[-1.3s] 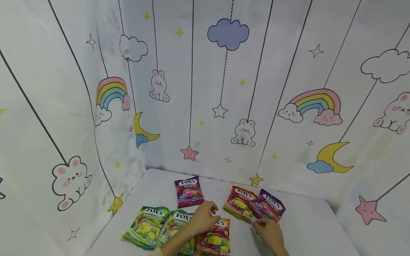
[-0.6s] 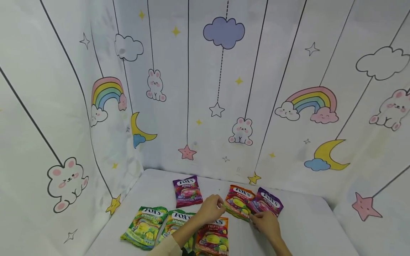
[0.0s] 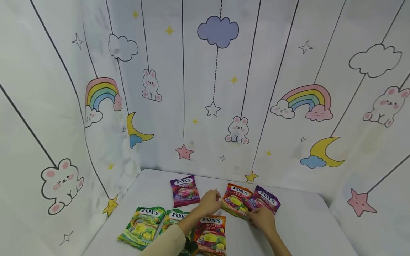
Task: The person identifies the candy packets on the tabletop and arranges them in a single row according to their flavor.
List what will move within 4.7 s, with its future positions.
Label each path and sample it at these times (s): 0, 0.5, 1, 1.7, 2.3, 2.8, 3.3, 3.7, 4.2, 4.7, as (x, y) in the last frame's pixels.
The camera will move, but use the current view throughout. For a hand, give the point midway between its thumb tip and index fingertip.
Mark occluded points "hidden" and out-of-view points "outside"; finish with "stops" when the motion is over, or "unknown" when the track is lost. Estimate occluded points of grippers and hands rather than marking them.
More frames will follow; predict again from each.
right hand: (249, 217) (248, 215) (248, 215) (248, 215) (247, 214) (247, 213) (247, 212) (247, 212) (244, 212) (241, 209)

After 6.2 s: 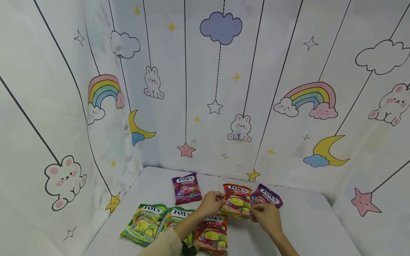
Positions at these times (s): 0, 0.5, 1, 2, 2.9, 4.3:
orange Fox's Fruits candy packet: (236, 201) (240, 204) (242, 208) (242, 213) (245, 220) (244, 232)
left hand: (227, 200) (230, 203) (231, 207) (232, 213) (233, 221) (234, 234)
right hand: (252, 211) (255, 214) (258, 218) (259, 223) (262, 231) (261, 243)

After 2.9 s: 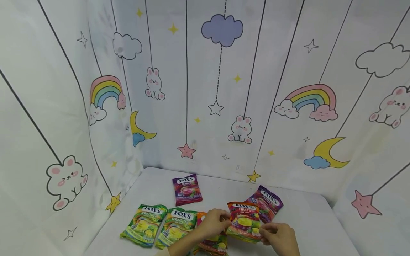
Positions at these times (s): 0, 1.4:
orange Fox's Fruits candy packet: (245, 221) (244, 234)
left hand: (233, 222) (234, 235)
right hand: (262, 232) (261, 245)

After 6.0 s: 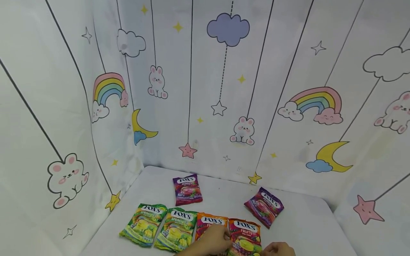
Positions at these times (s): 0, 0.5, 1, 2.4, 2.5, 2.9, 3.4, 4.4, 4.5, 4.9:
orange Fox's Fruits candy packet: (245, 239) (230, 245) stops
left hand: (233, 244) (230, 237) (225, 228) (204, 208) (202, 207) (194, 205) (186, 201) (175, 194) stops
right hand: (264, 255) (260, 245) (251, 233) (222, 207) (220, 207) (214, 205) (211, 201) (206, 196) stops

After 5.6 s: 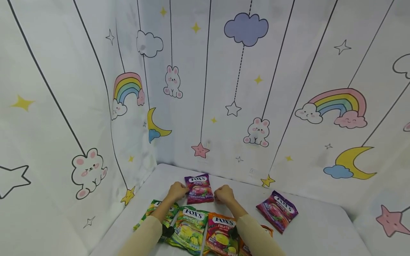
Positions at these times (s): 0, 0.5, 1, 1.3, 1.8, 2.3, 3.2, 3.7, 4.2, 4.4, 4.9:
purple Fox's Berries candy packet: (199, 189) (199, 189) (199, 189) (199, 189) (199, 188) (200, 185) (203, 182) (206, 182) (211, 182) (212, 183) (218, 184)
left hand: (188, 192) (188, 192) (189, 190) (189, 189) (189, 187) (190, 185) (193, 182) (196, 181) (200, 182) (202, 182) (208, 184)
right hand: (217, 194) (214, 195) (213, 194) (213, 193) (213, 192) (214, 189) (216, 186) (220, 186) (225, 187) (227, 188) (234, 190)

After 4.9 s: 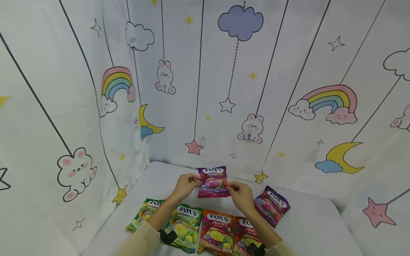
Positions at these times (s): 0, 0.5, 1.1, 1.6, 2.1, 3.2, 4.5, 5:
purple Fox's Berries candy packet: (213, 182) (220, 187) (230, 191) (237, 197) (244, 202) (256, 213) (270, 231) (276, 237)
left hand: (202, 182) (209, 186) (218, 191) (225, 196) (232, 201) (243, 211) (258, 228) (264, 235)
right hand: (228, 187) (235, 193) (246, 198) (255, 204) (262, 211) (275, 224) (291, 244) (295, 250)

